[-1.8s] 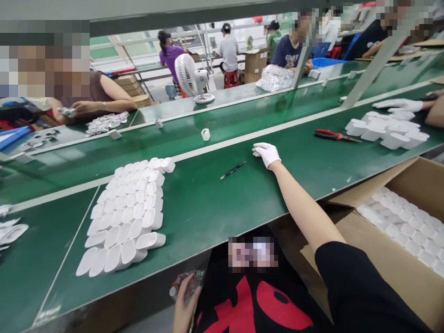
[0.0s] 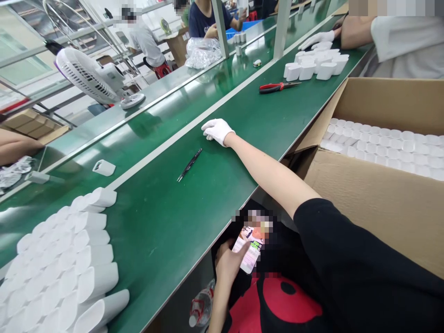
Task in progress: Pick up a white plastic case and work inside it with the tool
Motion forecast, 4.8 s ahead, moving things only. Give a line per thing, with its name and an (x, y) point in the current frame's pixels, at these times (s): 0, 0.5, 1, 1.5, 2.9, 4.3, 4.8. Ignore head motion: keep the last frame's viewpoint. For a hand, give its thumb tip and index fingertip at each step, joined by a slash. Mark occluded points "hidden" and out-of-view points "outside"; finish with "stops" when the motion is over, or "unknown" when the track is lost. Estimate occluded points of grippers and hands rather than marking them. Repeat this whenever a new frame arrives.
left hand: (245, 242)/(238, 241) (246, 229)/(239, 227) (254, 232)/(243, 225) (257, 233)/(243, 224) (255, 261)/(236, 229) unknown
right hand: (206, 133)/(201, 131) (206, 133)/(200, 131) (205, 134)/(200, 131) (205, 134)/(199, 131) (200, 131)/(200, 132) (176, 99)/(181, 105) (190, 204)/(182, 206)

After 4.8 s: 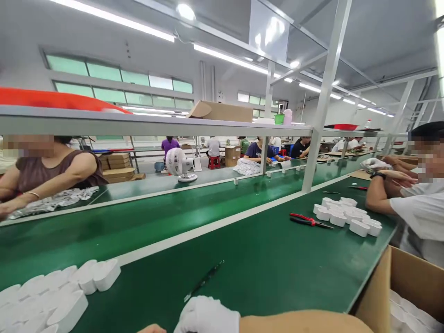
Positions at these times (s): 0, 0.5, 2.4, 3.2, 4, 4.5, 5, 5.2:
white plastic case: hidden (165, 332) outside outside outside outside outside outside
white insert with circuit board: hidden (191, 307) hidden outside outside outside outside outside
right hand: outside (195, 325)/(193, 307) unknown

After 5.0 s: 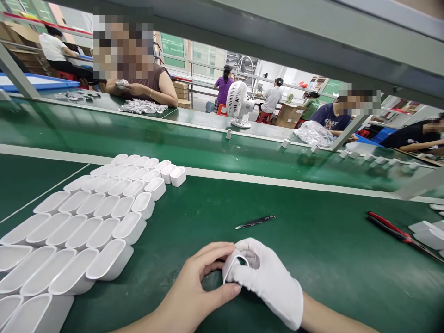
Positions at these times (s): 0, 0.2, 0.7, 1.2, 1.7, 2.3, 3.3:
white plastic case: (234, 267) (230, 261) stops
white insert with circuit board: (238, 266) (231, 261) (227, 258) stops
black tweezers: (255, 222) (255, 222) (248, 239) stops
left hand: (239, 286)/(238, 250) (229, 267)/(236, 250) (225, 273)/(232, 245) (218, 271)/(237, 252) stops
right hand: (233, 266)/(235, 259) (254, 232)/(251, 218) (261, 235)/(250, 241) (255, 240)/(247, 245) (255, 242)/(250, 248) (254, 242)/(245, 244) (255, 242)/(249, 247)

